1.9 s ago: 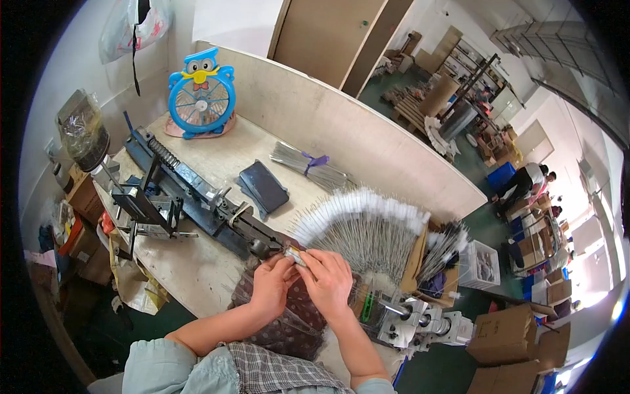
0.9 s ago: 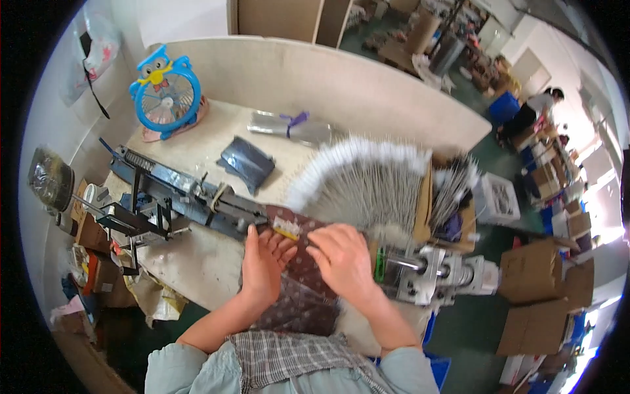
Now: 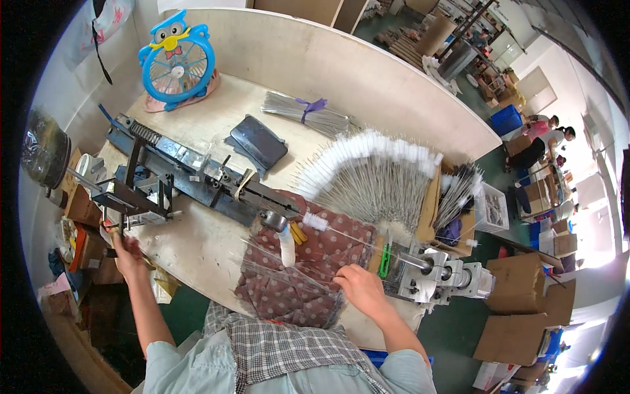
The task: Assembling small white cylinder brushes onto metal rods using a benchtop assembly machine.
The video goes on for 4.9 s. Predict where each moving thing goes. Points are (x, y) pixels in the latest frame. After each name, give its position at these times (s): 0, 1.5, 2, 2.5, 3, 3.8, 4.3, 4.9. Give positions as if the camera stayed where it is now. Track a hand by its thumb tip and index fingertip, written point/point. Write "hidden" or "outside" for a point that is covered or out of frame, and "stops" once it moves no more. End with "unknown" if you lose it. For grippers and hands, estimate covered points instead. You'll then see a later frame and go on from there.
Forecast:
yellow brass bristle clip: (297, 233) (297, 233) (297, 233) (297, 233) (297, 233) (299, 244) (312, 251) (339, 239)
white-wrapped machine lever handle: (286, 245) (286, 245) (286, 245) (286, 245) (283, 242) (274, 240) stops
white cylinder brush on wire rod: hidden (365, 202) (338, 207) (283, 207) (291, 207) hidden hidden (328, 223)
left hand: (113, 234)/(123, 236) (366, 240)/(365, 236) (342, 219)/(344, 217) (254, 242)/(260, 243) (288, 241)/(268, 249) (192, 219)/(198, 221) (179, 220)/(183, 222) (321, 228)/(326, 233)
right hand: (338, 280)/(340, 276) (400, 236)/(401, 231) (385, 249)/(386, 241) (289, 214)/(291, 211) (296, 215)/(298, 210) (301, 250)/(308, 243) (321, 256)/(324, 245) (349, 242)/(348, 231)

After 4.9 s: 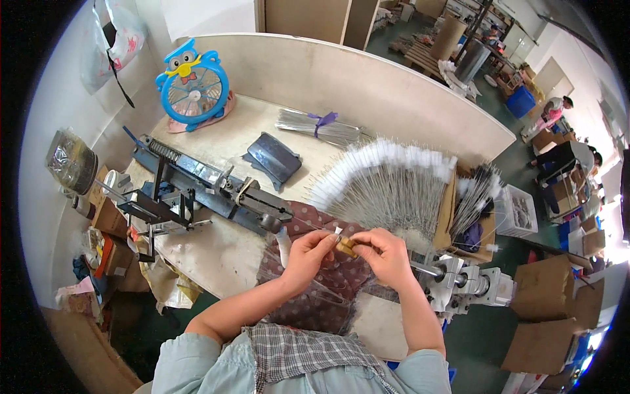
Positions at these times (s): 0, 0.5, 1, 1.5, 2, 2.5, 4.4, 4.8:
yellow brass bristle clip: (346, 246) (312, 217) (317, 223) (308, 221) (309, 222) (312, 222) (312, 234) (312, 234)
white cylinder brush on wire rod: (338, 231) (306, 221) (301, 221) (300, 221) (301, 224) (304, 225) (316, 225) (316, 225)
left hand: (331, 236)/(336, 241) (304, 227)/(310, 232) (290, 220)/(314, 227) (302, 226)/(309, 224) (304, 229)/(311, 225) (309, 229)/(312, 225) (280, 221)/(308, 224) (271, 248)/(276, 239)
right hand: (357, 248)/(355, 238) (319, 223)/(322, 216) (317, 230)/(323, 216) (316, 233)/(315, 220) (319, 239)/(315, 222) (326, 238)/(326, 224) (342, 246)/(343, 235) (341, 292)/(341, 282)

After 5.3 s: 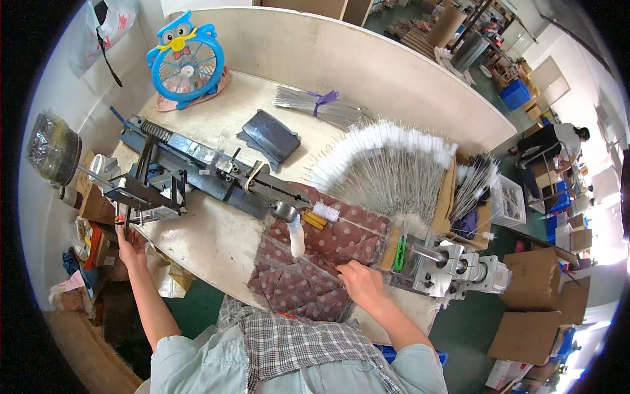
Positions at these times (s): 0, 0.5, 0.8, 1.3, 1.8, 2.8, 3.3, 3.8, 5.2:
yellow brass bristle clip: (315, 220) (315, 220) (315, 220) (315, 220) (315, 220) (313, 219) (312, 218) (319, 232) (320, 198)
white-wrapped machine lever handle: (296, 236) (296, 236) (275, 221) (238, 205) (238, 205) (294, 235) (283, 226) stops
white cylinder brush on wire rod: (326, 212) (326, 212) (326, 212) (374, 251) hidden hidden hidden hidden hidden
white cylinder brush on wire rod: hidden hidden hidden (377, 187) (350, 192) (296, 200) hidden hidden (309, 204)
left hand: (118, 227)/(128, 230) (274, 235)/(279, 229) (279, 206)/(299, 219) (373, 263)/(373, 259) (371, 212)/(372, 206) (296, 227)/(278, 241) (297, 234)/(291, 235) (190, 209)/(201, 213) (306, 209)/(311, 214)
right hand: (341, 277)/(339, 270) (351, 279)/(350, 272) (357, 277)/(353, 266) (431, 239)/(434, 228) (398, 238)/(401, 234) (301, 205)/(306, 203) (314, 229)/(316, 221) (317, 237)/(322, 229) (329, 205)/(332, 197)

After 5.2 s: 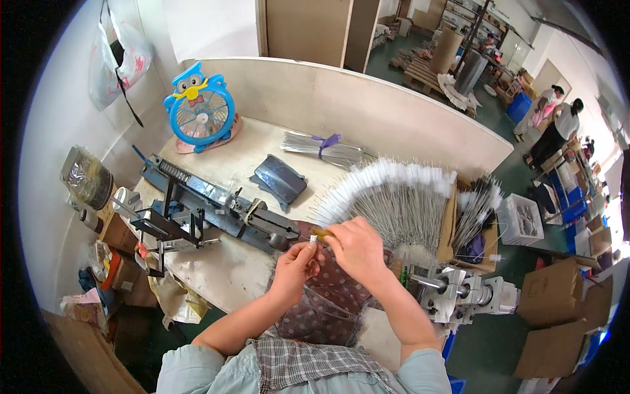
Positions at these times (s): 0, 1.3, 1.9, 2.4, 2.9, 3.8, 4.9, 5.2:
yellow brass bristle clip: (321, 233) (316, 240) (316, 238) (318, 236) (322, 239) (311, 254) stops
white-wrapped machine lever handle: (291, 261) (291, 261) (291, 261) (291, 261) (291, 261) (291, 261) (291, 261) (313, 270)
left hand: (309, 244)/(315, 248) (313, 245)/(316, 242) (311, 247)/(316, 243) (309, 244)/(316, 243) (308, 243)/(314, 244) (300, 257)/(308, 252) (246, 267)/(254, 263) (310, 256)/(317, 262)
right hand: (329, 239)/(331, 232) (329, 253)/(327, 240) (328, 254)/(326, 241) (330, 256)/(328, 241) (322, 252)/(326, 232) (355, 284)/(356, 275) (360, 305)/(362, 301) (364, 305)/(363, 298)

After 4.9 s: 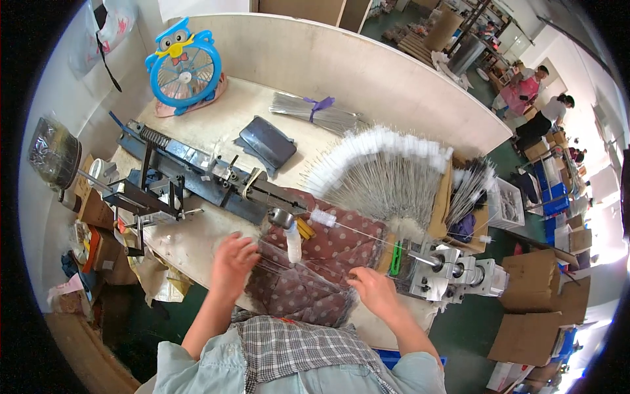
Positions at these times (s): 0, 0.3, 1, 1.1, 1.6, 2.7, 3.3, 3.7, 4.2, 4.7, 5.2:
yellow brass bristle clip: (304, 229) (304, 229) (304, 229) (304, 229) (304, 229) (304, 229) (308, 242) (309, 244) (339, 222) (343, 238) (318, 218)
white-wrapped machine lever handle: (293, 242) (312, 248) (261, 228) (261, 228) (261, 228) (288, 240) (280, 237) (280, 237) (280, 237) hidden hidden
white cylinder brush on wire rod: (323, 218) (323, 218) (381, 252) (393, 243) hidden hidden hidden hidden hidden hidden hidden
white cylinder brush on wire rod: hidden hidden hidden hidden (339, 229) (309, 212) (309, 212) (309, 212) (331, 222) (315, 213) (308, 212)
left hand: (231, 241)/(239, 236) (303, 230)/(311, 237) (384, 256)/(385, 252) (387, 250)/(387, 244) (338, 255)/(343, 244) (300, 242)/(298, 233) (195, 219)/(202, 221) (185, 218)/(189, 221) (325, 229)/(329, 232) (315, 221)/(319, 225) (304, 217)/(311, 226)
right hand: (352, 281)/(354, 276) (356, 281)/(355, 274) (417, 243)/(417, 232) (417, 237)/(417, 227) (375, 240)/(377, 235) (332, 235)/(332, 227) (308, 248)/(315, 240) (315, 249)/(320, 241) (350, 227)/(351, 218) (355, 236)/(355, 227) (323, 215)/(325, 209)

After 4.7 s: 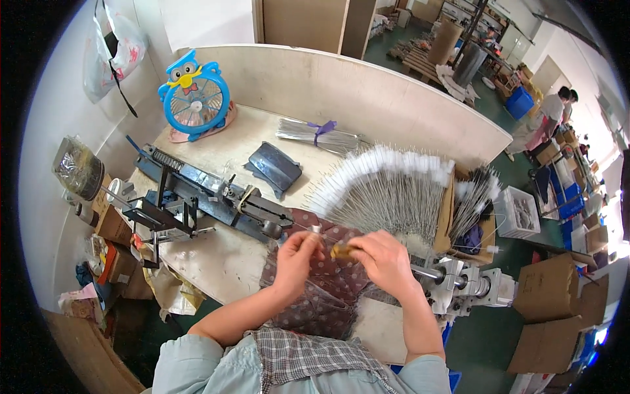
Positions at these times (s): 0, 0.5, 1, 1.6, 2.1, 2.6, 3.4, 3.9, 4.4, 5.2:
yellow brass bristle clip: (343, 253) (313, 234) (307, 232) (307, 228) (306, 231) (305, 239) (300, 228) (302, 229) (303, 241) (303, 241)
left hand: (318, 238)/(322, 242) (307, 234)/(315, 243) (289, 226)/(308, 228) (311, 234)/(314, 230) (306, 232)/(312, 231) (291, 229)/(306, 229) (310, 234)/(310, 232) (312, 235)/(313, 231) (281, 227)/(304, 229) (181, 249)/(189, 247)
right hand: (354, 251)/(354, 242) (324, 232)/(327, 226) (309, 239)/(313, 219) (327, 243)/(326, 230) (324, 240)/(326, 225) (313, 239)/(315, 225) (323, 243)/(326, 229) (326, 246)/(330, 227) (338, 247)/(337, 241) (347, 301)/(349, 298)

